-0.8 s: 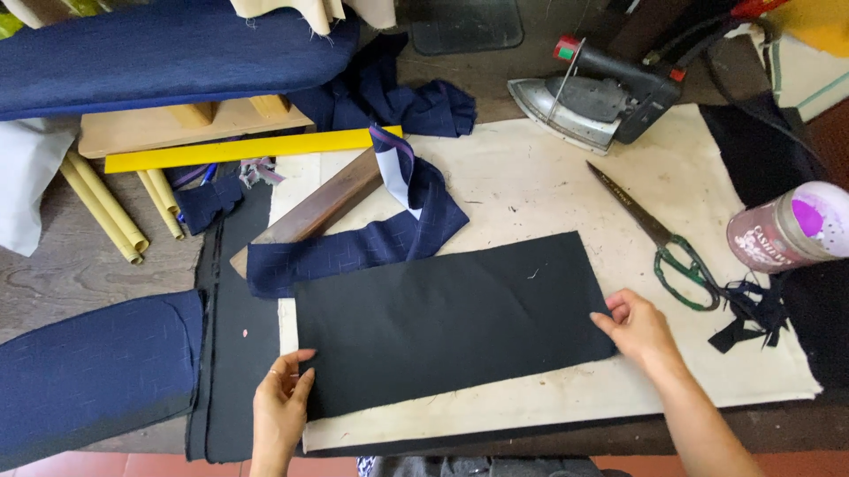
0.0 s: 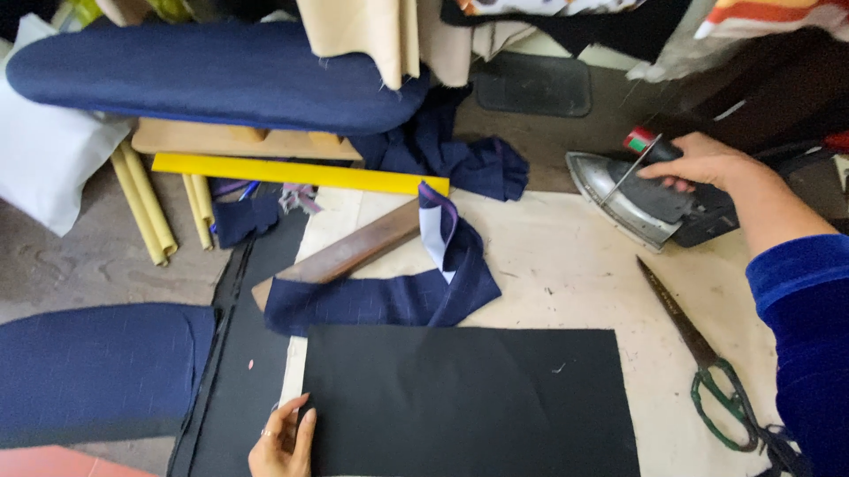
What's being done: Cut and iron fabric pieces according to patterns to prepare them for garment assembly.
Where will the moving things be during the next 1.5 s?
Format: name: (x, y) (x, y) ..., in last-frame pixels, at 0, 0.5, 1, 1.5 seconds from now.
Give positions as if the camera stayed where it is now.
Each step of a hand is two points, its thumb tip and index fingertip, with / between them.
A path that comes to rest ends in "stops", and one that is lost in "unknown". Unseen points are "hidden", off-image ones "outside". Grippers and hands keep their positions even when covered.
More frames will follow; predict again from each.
metal iron with black handle: (650, 193) (610, 266) (524, 382) (540, 421)
right hand: (639, 174)/(656, 172) (617, 254)/(617, 224) (541, 391)/(537, 361) (556, 444)/(552, 400)

